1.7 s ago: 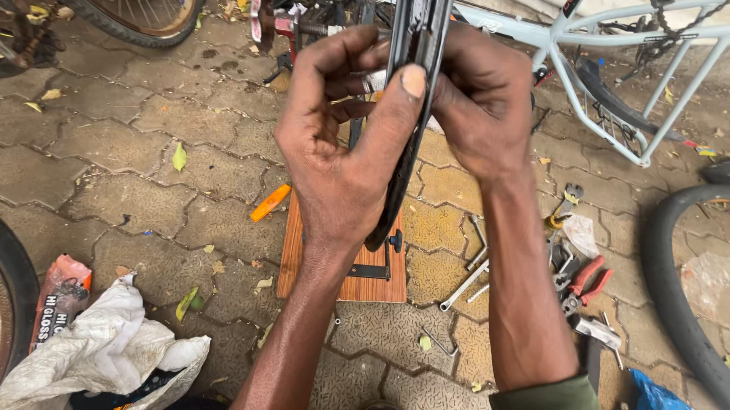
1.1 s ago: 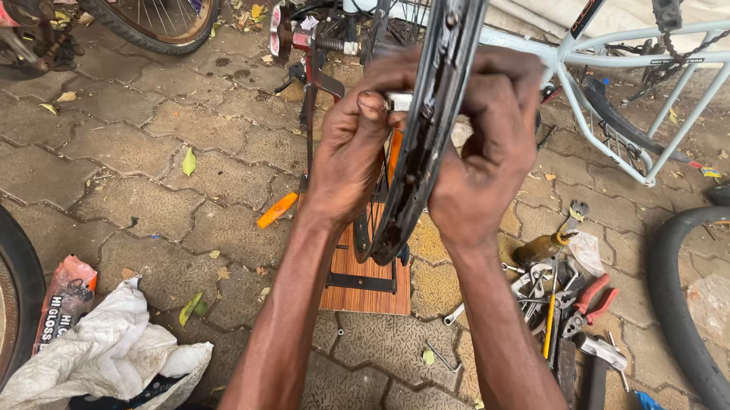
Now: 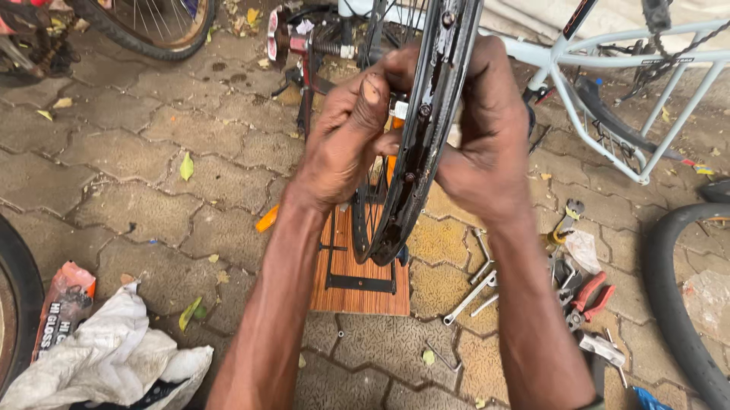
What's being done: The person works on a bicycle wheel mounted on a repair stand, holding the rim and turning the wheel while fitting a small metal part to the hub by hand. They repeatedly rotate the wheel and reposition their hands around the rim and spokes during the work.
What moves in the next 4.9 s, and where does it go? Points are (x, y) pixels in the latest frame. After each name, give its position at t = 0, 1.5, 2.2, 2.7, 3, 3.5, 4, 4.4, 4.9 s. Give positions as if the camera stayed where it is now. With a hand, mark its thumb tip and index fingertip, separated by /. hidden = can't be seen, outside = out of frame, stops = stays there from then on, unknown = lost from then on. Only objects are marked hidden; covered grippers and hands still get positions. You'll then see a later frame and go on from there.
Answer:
black bicycle wheel without tire: (420, 125) (412, 93) (416, 95) (422, 100) (425, 92) (418, 122) (422, 127) (427, 123) (424, 119)
round silver spoke key: (400, 110) (429, 128) (433, 116) (396, 89) (396, 86) (399, 96) (403, 105) (405, 94) (408, 79)
left hand: (373, 78)/(424, 88) (403, 132)/(394, 106) (405, 126)/(394, 109) (415, 117)/(390, 73) (411, 114)/(383, 77) (378, 95)/(406, 84) (379, 89)/(412, 122) (392, 72)/(431, 94) (376, 65)/(418, 47)
right hand: (390, 137)/(420, 85) (438, 130)/(446, 104) (433, 117)/(447, 94) (433, 117)/(427, 86) (435, 104)/(423, 89) (420, 126)/(430, 117) (398, 145)/(404, 99) (406, 126)/(406, 83) (422, 119)/(403, 60)

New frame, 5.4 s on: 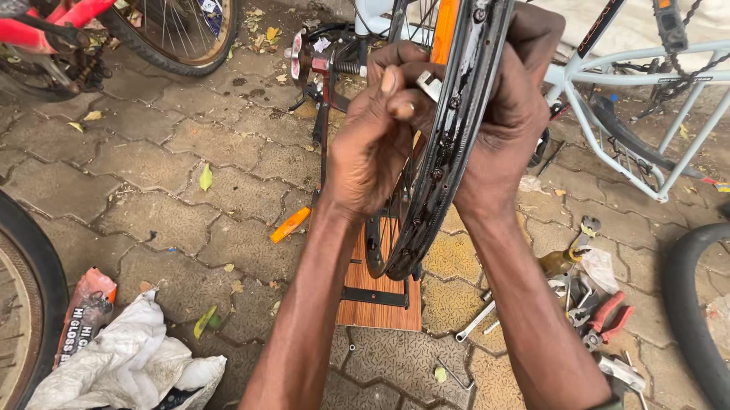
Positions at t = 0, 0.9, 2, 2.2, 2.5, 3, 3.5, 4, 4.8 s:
black bicycle wheel without tire: (445, 134) (437, 137) (449, 117) (452, 105) (447, 110) (437, 137) (436, 141) (444, 138) (450, 117)
round silver spoke key: (430, 85) (424, 88) (484, 109) (473, 108) (455, 108) (422, 108) (424, 124) hidden hidden
left hand: (390, 76)/(430, 66) (380, 68)/(417, 51) (435, 157)/(419, 115) (445, 129)/(425, 86) (445, 127)/(422, 83) (390, 104)/(431, 86) (415, 86)/(431, 112) (449, 209)/(407, 135) (467, 172)/(421, 75)
right hand: (402, 101)/(446, 64) (397, 98)/(452, 79) (455, 129)/(492, 102) (431, 126)/(433, 109) (439, 106)/(437, 75) (425, 111)/(443, 78) (430, 146)/(452, 139) (438, 172)/(460, 133) (446, 94)/(453, 86)

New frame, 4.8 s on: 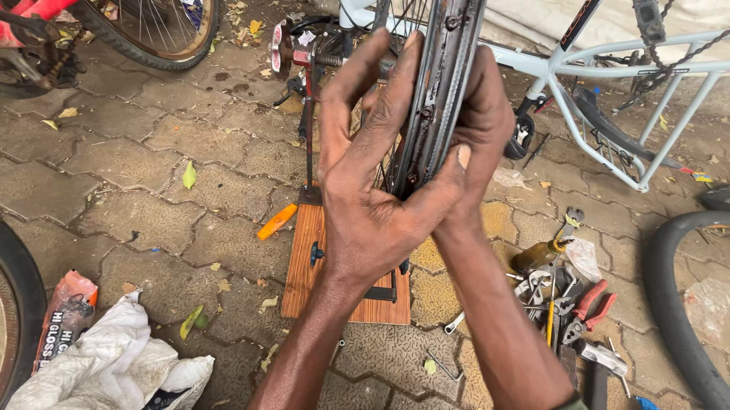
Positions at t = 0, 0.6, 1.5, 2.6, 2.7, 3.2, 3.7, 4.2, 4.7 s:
black bicycle wheel without tire: (431, 108) (423, 134) (385, 185) (385, 186) (384, 186) (379, 181) (377, 185) (365, 179) (350, 166)
round silver spoke key: hidden hidden (451, 267) (441, 271) (441, 272) (439, 275) (433, 278) (430, 275) (408, 246)
left hand: (450, 164)/(401, 66) (444, 193)/(414, 122) (363, 258)/(347, 230) (381, 263)/(350, 239) (382, 264)/(352, 240) (371, 260)/(354, 258) (370, 248)/(346, 236) (363, 259)/(353, 250) (347, 274)/(345, 253)
right hand: (428, 86)/(435, 77) (468, 127)/(476, 131) (445, 275)/(450, 280) (435, 277)/(441, 284) (435, 279)/(440, 284) (433, 281)/(439, 286) (427, 283)/(433, 290) (421, 285)/(430, 283) (397, 266)/(414, 231)

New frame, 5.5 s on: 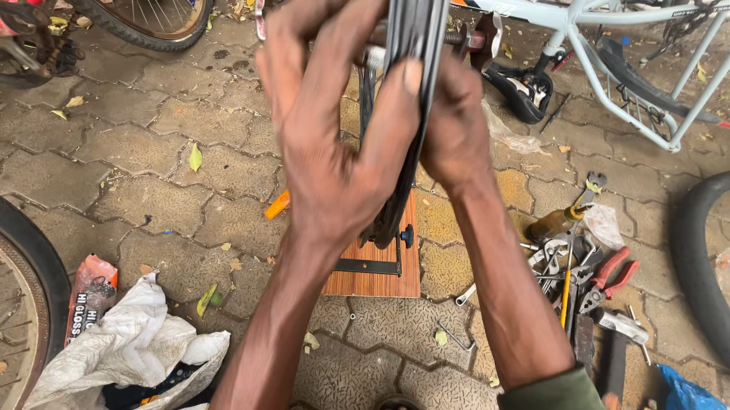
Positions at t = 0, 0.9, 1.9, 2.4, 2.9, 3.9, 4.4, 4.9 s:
black bicycle wheel without tire: (404, 91) (418, 97) (418, 81) (418, 65) (417, 90) (420, 74) (420, 75) (423, 87)
round silver spoke key: (375, 56) (405, 30) hidden hidden (401, 54) (407, 40) (409, 48) (412, 55)
left hand: (403, 84)/(375, 23) (373, 24)/(437, 19) (436, 147)/(374, 52) (447, 128)/(390, 22) (375, 50)/(420, 40) (434, 178)/(383, 116) (433, 171)/(391, 104) (433, 173)/(387, 110)
right hand: (410, 73)/(394, 67) (446, 45)/(454, 30) (422, 114)/(427, 81) (412, 60)/(417, 12) (409, 70)/(414, 23) (423, 63)/(413, 24) (457, 50)/(420, 32) (411, 31)/(402, 48)

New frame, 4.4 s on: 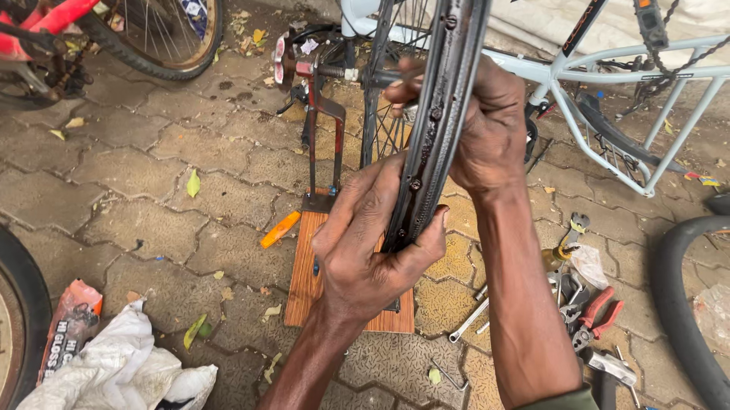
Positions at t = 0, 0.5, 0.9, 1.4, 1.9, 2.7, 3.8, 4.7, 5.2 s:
black bicycle wheel without tire: (427, 125) (430, 137) (436, 115) (437, 114) (437, 108) (422, 134) (428, 126) (434, 117) (441, 146)
round silver spoke key: (416, 100) (419, 107) (490, 72) (451, 85) (415, 96) hidden (412, 109) hidden hidden
left hand: (435, 213)/(400, 150) (435, 215)/(397, 156) (461, 164)/(397, 74) (458, 164)/(407, 72) (454, 157)/(397, 77) (392, 186)/(367, 136) (435, 208)/(388, 136) (448, 178)/(399, 103) (458, 170)/(411, 105)
right hand: (461, 106)/(427, 87) (419, 86)/(409, 99) (476, 95)/(479, 65) (444, 104)/(424, 70) (456, 90)/(453, 84) (439, 131)/(452, 116) (459, 123)/(451, 112) (439, 70)/(444, 54) (679, 230)/(668, 219)

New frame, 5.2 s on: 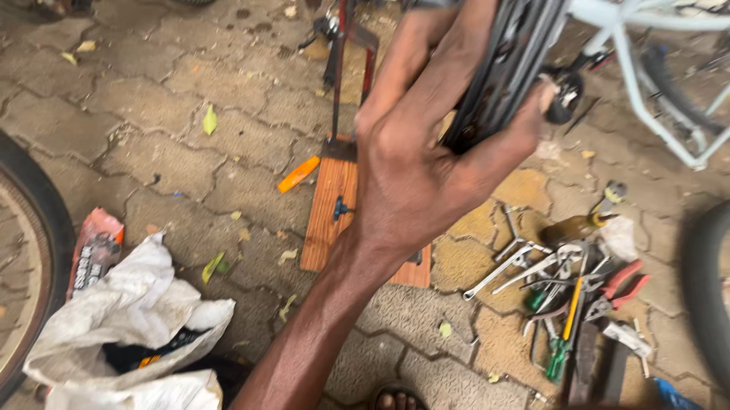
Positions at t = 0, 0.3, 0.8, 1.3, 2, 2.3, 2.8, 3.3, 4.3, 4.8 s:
black bicycle wheel without tire: (500, 74) (491, 92) (491, 30) (439, 113) (430, 133) (430, 135) (426, 136) (418, 132) (451, 138) (440, 138)
round silver spoke key: hidden hidden (687, 214) (573, 233) (483, 259) (474, 260) (461, 265) (447, 253) (457, 234) (447, 250)
left hand: (513, 108)/(472, 17) (533, 90)/(503, 10) (507, 138)/(468, 59) (347, 161)/(369, 168) (407, 219)/(380, 195) (413, 219)/(382, 199) (412, 214)/(383, 202) (395, 204)/(378, 196) (424, 212)/(402, 207) (412, 211)/(390, 205)
right hand: outside outside outside/(692, 236) (576, 242)/(563, 237) (473, 265)/(464, 261) (464, 267)/(455, 263) (450, 272)/(443, 273) (440, 263)/(437, 253) (448, 236)/(448, 237) (428, 254)/(430, 260)

